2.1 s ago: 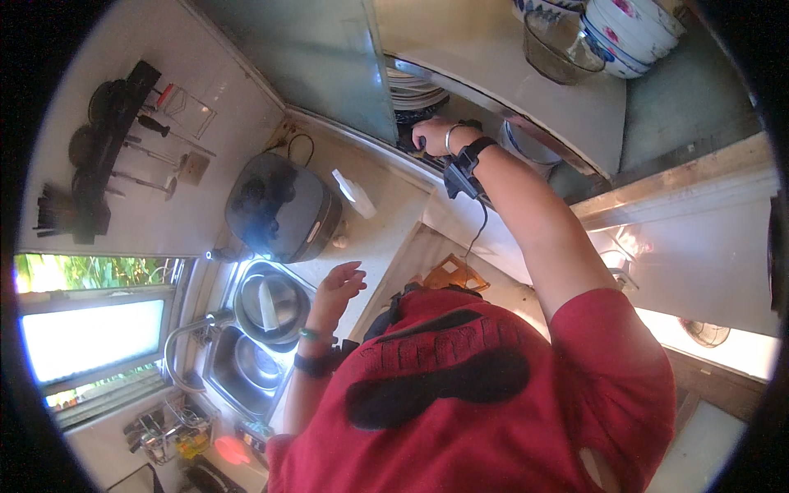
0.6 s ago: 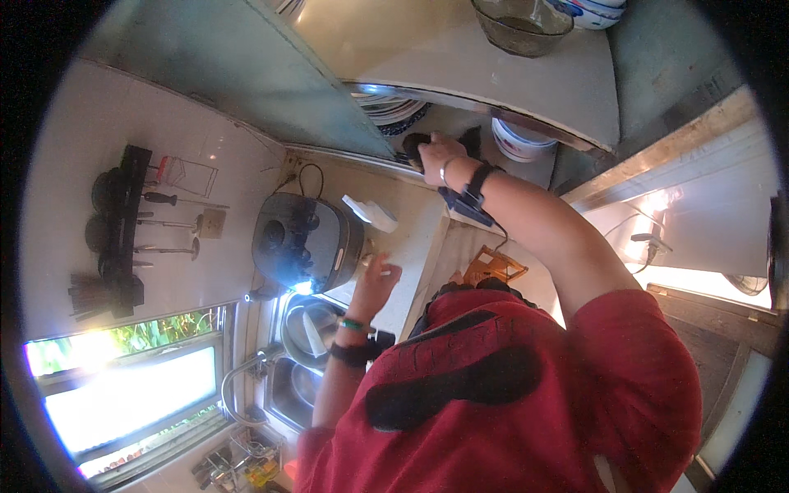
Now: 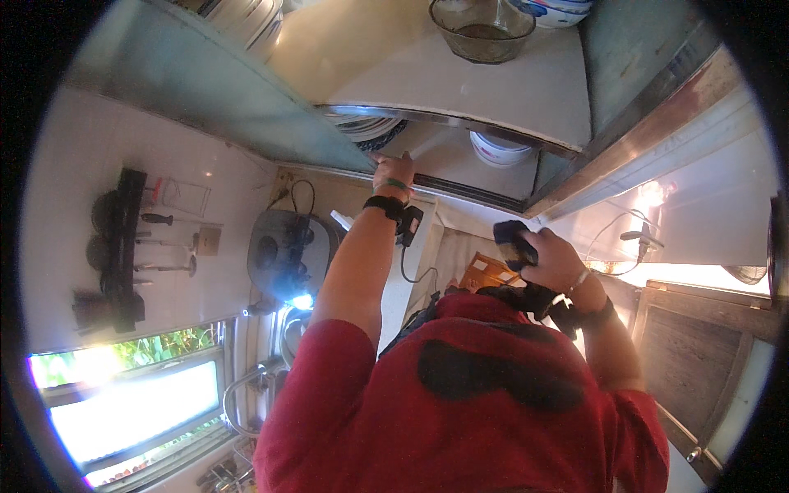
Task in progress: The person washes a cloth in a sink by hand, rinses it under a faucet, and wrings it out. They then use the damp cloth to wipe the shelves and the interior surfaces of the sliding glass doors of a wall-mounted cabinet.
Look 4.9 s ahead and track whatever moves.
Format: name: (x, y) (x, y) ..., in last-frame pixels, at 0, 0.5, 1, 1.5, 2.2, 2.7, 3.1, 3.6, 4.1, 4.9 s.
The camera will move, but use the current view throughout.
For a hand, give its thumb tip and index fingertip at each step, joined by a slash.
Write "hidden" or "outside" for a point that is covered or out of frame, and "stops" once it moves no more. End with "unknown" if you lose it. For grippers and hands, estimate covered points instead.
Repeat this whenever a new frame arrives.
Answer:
dark cloth with yellow-brown patches: (514, 244) (524, 259) (527, 262) (483, 228) (402, 152) (396, 153) (450, 161) (492, 185) (436, 200) (498, 203)
left hand: (403, 159)/(387, 162) (401, 170)/(397, 165) (417, 163)/(413, 165) (403, 279)/(395, 267) (391, 326)/(383, 309) (392, 325)/(385, 308) (396, 312)/(389, 295) (407, 298)/(401, 281) (408, 287)/(402, 271) (406, 299)/(396, 284)
right hand: (523, 271)/(522, 238) (536, 285)/(536, 253) (537, 288)/(538, 255) (492, 248)/(495, 203) (404, 173)/(395, 160) (399, 175)/(384, 158) (452, 189)/(446, 166) (495, 218)/(493, 192) (451, 217)/(428, 201) (495, 227)/(490, 224)

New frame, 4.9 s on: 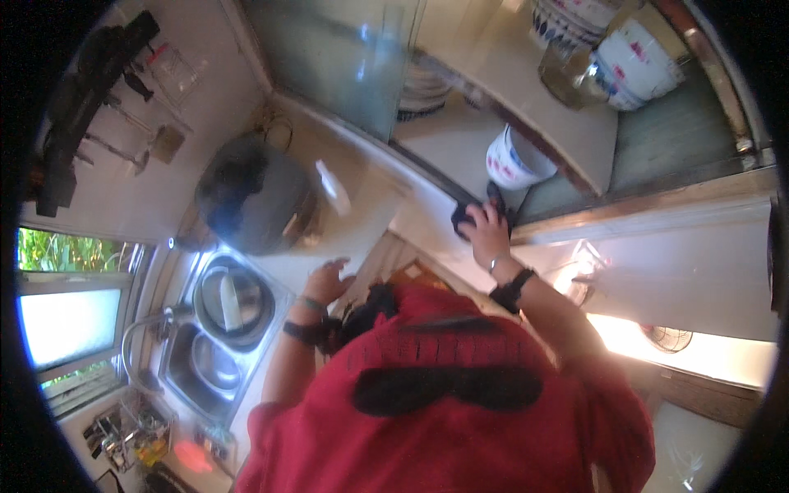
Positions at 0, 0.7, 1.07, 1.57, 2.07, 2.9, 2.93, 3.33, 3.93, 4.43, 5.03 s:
dark cloth with yellow-brown patches: (477, 216) (431, 245) (452, 218) hidden hidden hidden hidden (648, 202) outside (666, 4) hidden
left hand: (355, 279)/(347, 262) (424, 252)/(424, 212) (439, 213)/(437, 175) (446, 207)/(453, 183) (399, 206)/(404, 190) (414, 215)/(419, 203) (419, 217)/(424, 204) (411, 224)/(414, 212) (382, 231)/(384, 220) (380, 225)/(385, 212) (427, 229)/(434, 214)
right hand: (467, 235)/(462, 232) (440, 254)/(432, 220) (462, 242)/(465, 184) unknown

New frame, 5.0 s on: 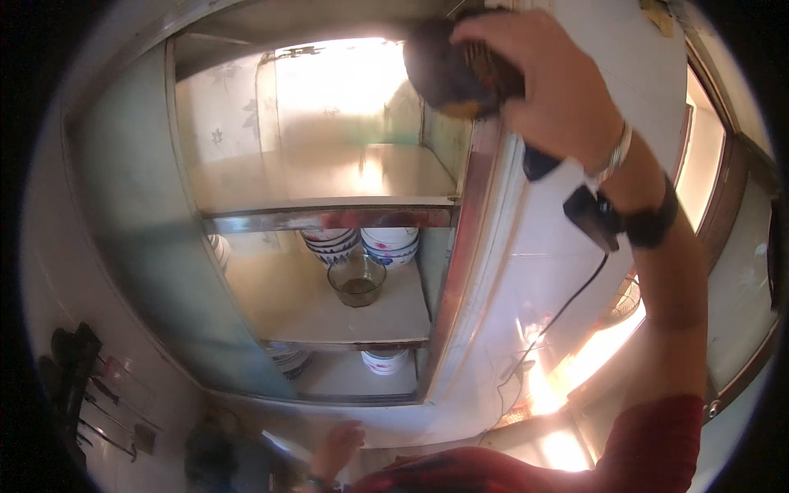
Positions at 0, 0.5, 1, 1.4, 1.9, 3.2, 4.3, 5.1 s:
dark cloth with yellow-brown patches: (459, 69) (457, 62) (459, 211) (455, 103) (495, 42) (514, 180) (517, 183) (445, 384)
left hand: (359, 438)/(357, 426) (360, 441)/(358, 430) (346, 447)/(343, 438) (365, 442)/(359, 432) (353, 439)/(349, 430) (363, 425)/(357, 415) (366, 436)/(359, 427) (348, 454)/(342, 441)
right hand: (511, 91)/(470, 37) (507, 81)/(463, 37) (501, 216)/(457, 191) (494, 118)/(450, 73) (549, 81)/(515, 20) (515, 219)/(526, 169) (530, 217)/(540, 156) (445, 400)/(447, 381)

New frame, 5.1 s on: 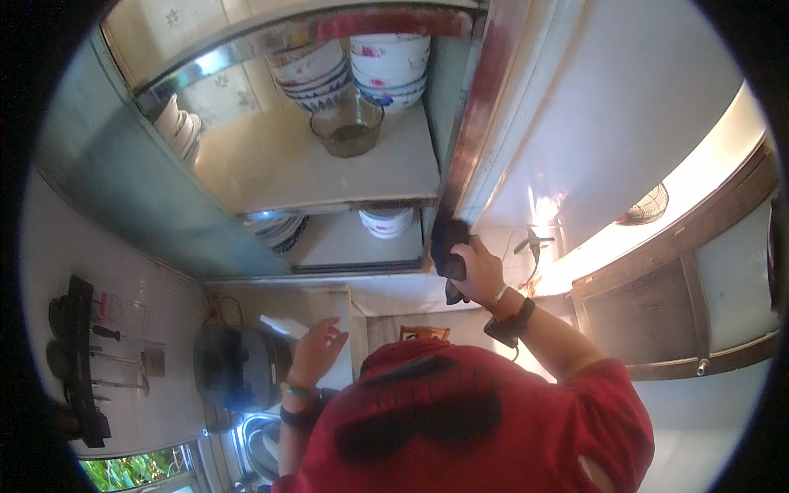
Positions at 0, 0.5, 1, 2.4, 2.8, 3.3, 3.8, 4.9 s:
dark cloth with yellow-brown patches: (451, 253) (530, 195) (471, 214) (348, 358) (347, 429) (323, 420) stops
left hand: (344, 337)/(337, 322) (344, 338)/(336, 322) (344, 344)/(333, 329) (345, 373)/(320, 359) (348, 428)/(340, 433) (326, 427)/(329, 428) (356, 456)/(358, 457) (345, 447)/(348, 449)
right hand: (451, 273)/(455, 250) (522, 220)/(549, 174) (467, 245)/(484, 215) (352, 335)/(338, 322) (403, 307)/(393, 300) (415, 282)/(406, 275) (392, 272)/(376, 265) (390, 254)/(388, 245)

